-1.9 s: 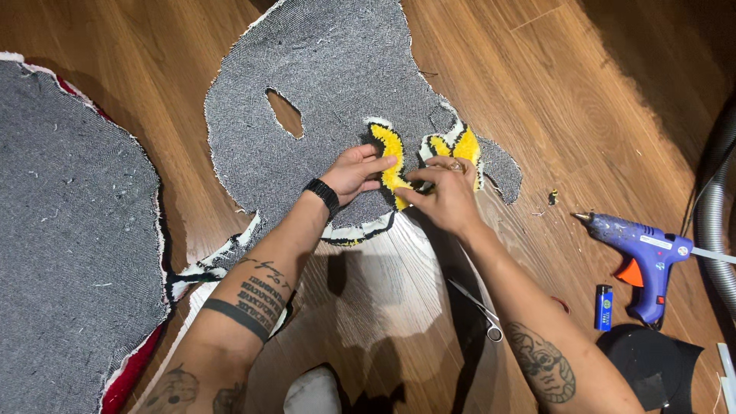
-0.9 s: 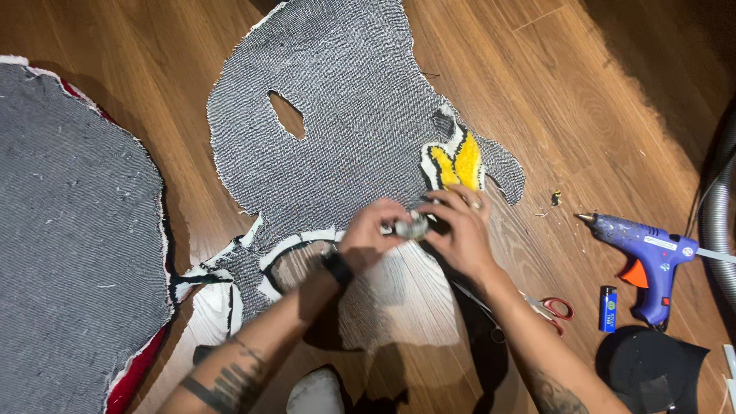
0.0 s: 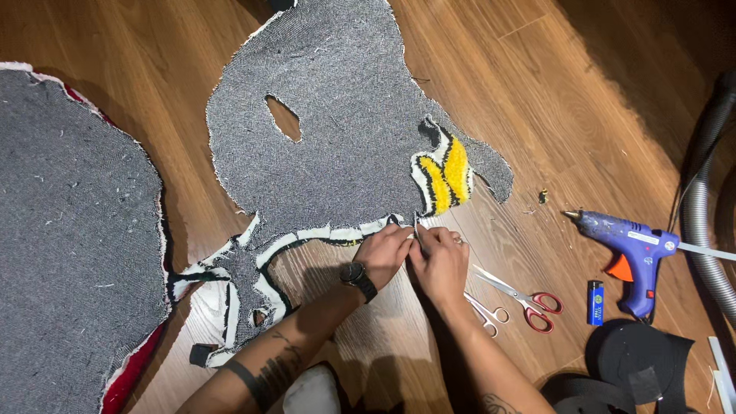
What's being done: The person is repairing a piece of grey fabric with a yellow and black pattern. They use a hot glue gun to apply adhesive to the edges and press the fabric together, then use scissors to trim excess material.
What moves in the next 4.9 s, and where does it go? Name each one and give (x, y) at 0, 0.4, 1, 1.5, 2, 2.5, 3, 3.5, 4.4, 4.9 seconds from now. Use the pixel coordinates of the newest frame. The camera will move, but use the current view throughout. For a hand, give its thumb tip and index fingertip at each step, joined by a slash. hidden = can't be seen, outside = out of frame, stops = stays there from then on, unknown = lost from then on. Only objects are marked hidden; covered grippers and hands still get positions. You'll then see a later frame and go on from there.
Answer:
grey fabric piece with yellow and black pattern: (329, 148) (329, 149) (330, 149) (329, 150) (330, 151) (331, 150) (332, 146) (339, 140) stops
blue hot glue gun: (635, 247) (635, 247) (635, 247) (635, 247) (635, 247) (635, 247) (637, 249) (703, 250) (644, 229) (579, 217)
left hand: (410, 243)/(414, 234) (410, 242)/(412, 228) (410, 242)/(414, 232) (410, 240)/(415, 238) (414, 243)/(411, 237) (416, 241)/(413, 231) (427, 232)/(421, 221) (442, 215)/(436, 209) (458, 237)/(454, 221) (479, 250)/(473, 225)
right hand: (414, 244)/(415, 230) (416, 252)/(414, 234) (415, 256)/(413, 238) (418, 274)/(417, 258) (413, 280)/(417, 257) (562, 294)/(558, 266) (620, 288)/(636, 272) (673, 293)/(689, 275) (624, 255)/(607, 245) (552, 245)/(539, 227)

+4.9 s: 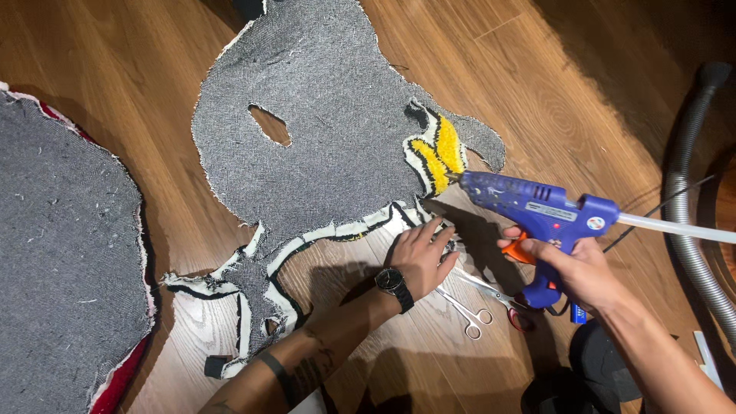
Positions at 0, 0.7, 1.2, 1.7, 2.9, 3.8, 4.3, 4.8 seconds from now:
blue hot glue gun: (547, 220) (510, 218) (490, 226) (466, 231) (473, 231) (485, 237) (492, 246) (498, 254)
left hand: (456, 253)/(452, 229) (443, 256)/(428, 222) (465, 280)/(453, 236) (451, 300)/(448, 272) (447, 299)/(443, 274) (445, 298)/(443, 273) (445, 299)/(442, 272) (444, 295)/(438, 269)
right hand: (525, 247)/(512, 229) (480, 240)/(483, 233) (476, 240)/(486, 251) (463, 251)/(470, 244) (471, 252)/(480, 240) (475, 253)/(487, 268) (480, 262)/(496, 281) (493, 271)/(499, 255)

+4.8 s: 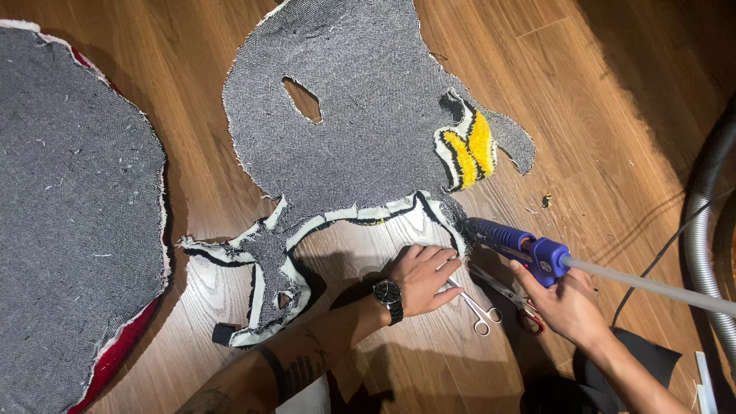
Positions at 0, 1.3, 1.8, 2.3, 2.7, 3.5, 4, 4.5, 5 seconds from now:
blue hot glue gun: (526, 252) (529, 268) (533, 274) (544, 283) (558, 275) (636, 269) (637, 271) (635, 263) (635, 263)
left hand: (463, 287)/(459, 261) (455, 260)/(452, 242) (453, 257)/(453, 239) (450, 255)/(449, 239) (446, 249)/(444, 239) (440, 247)/(438, 244) (437, 241)/(437, 241) (444, 233)/(446, 234) (445, 219)/(434, 221)
right hand: (516, 268)/(522, 254) (521, 284)/(528, 266) (524, 292)/(530, 276) (533, 301)/(542, 282) (541, 285)/(542, 285) (661, 273)/(636, 283) (661, 266)/(652, 289) (597, 242)/(597, 264) (471, 209)/(449, 200)

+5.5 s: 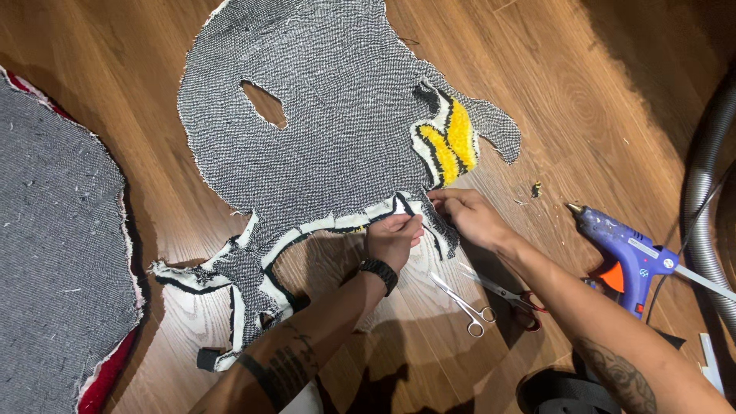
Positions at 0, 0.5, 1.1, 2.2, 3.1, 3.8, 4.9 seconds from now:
right hand: (451, 205)/(426, 199) (433, 209)/(421, 198) (429, 216)/(420, 208) (425, 222)/(428, 230) (434, 212)/(423, 205) (434, 220)/(425, 210) (434, 225)/(424, 214)

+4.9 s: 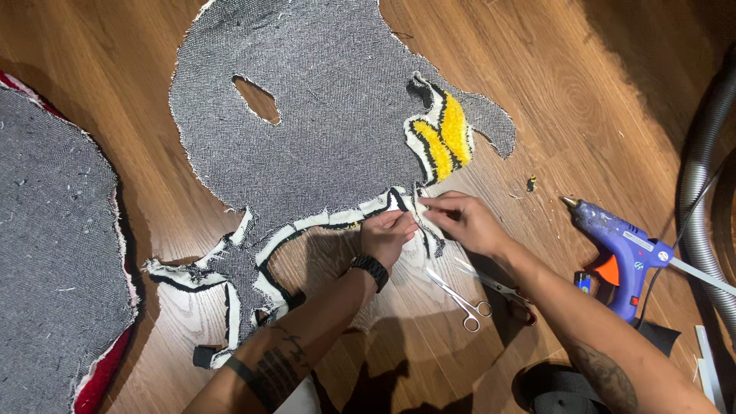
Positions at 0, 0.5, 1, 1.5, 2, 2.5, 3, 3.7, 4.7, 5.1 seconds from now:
left hand: (413, 212)/(405, 213) (430, 228)/(421, 224) (439, 221)/(423, 220) (438, 221)/(425, 219) (439, 208)/(428, 220) (448, 216)/(431, 223) (447, 219)/(434, 222) (434, 226)/(422, 221) (416, 205)/(403, 208) (417, 205)/(402, 204)
right hand: (429, 220)/(419, 210) (423, 250)/(435, 208) (434, 242)/(440, 207) (436, 241)/(434, 216) (430, 248)/(431, 216) (444, 245)/(455, 219) (438, 240)/(452, 211) (429, 210)/(432, 213) (422, 188)/(421, 192) (423, 193)/(425, 200)

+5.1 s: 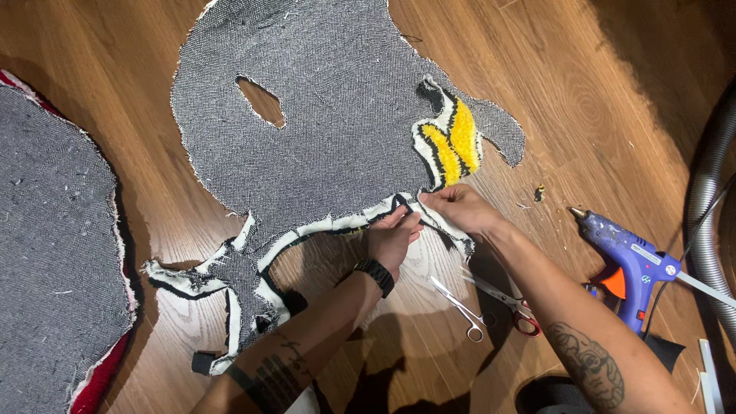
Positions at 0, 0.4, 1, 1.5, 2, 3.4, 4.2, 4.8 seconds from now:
left hand: (421, 212)/(405, 209) (420, 214)/(404, 206) (419, 214)/(405, 210) (418, 203)/(409, 211) (417, 205)/(408, 212) (437, 219)/(426, 227) (449, 231)/(427, 233) (458, 229)/(431, 230)
right hand: (427, 199)/(428, 206) (426, 201)/(429, 217) (419, 198)/(422, 213) (420, 206)/(420, 220) (427, 209)/(427, 225) (443, 240)/(457, 248) (460, 231)/(456, 222) (454, 254)/(464, 234)

